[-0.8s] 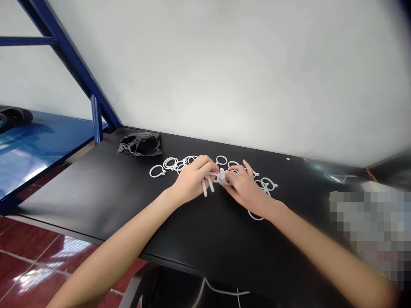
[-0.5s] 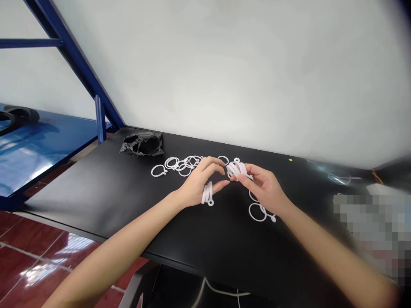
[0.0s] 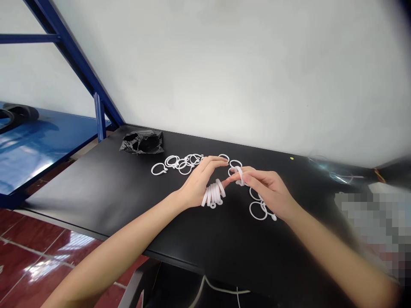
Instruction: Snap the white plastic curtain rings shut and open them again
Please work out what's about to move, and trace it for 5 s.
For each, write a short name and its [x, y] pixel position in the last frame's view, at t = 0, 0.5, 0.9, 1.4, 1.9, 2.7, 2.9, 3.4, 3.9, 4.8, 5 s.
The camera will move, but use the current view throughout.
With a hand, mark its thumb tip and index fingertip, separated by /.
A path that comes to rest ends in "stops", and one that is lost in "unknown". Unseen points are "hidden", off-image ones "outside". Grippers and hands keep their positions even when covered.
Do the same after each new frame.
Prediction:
bunch of white plastic curtain rings: [215, 193] [216, 193] [214, 189] [215, 192] [229, 195] [226, 197] [226, 196] [228, 198] [227, 197] [225, 200] [223, 199]
left hand: [228, 183]/[230, 166] [230, 186]/[236, 172] [236, 182]/[246, 178] [234, 187]/[245, 178] [231, 201]/[242, 182] [234, 205]/[245, 188] [234, 205]/[243, 189] [223, 207]/[238, 194] [225, 201]/[235, 194] [228, 197]/[231, 196] [225, 197]/[230, 194]
right hand: [242, 174]/[229, 183] [241, 179]/[239, 182] [227, 209]/[233, 182] [212, 210]/[218, 194] [222, 210]/[223, 208] [226, 183]/[217, 200] [226, 191]/[216, 196] [216, 202]/[215, 209] [216, 204]/[213, 210] [228, 195]/[230, 209] [228, 193]/[228, 209]

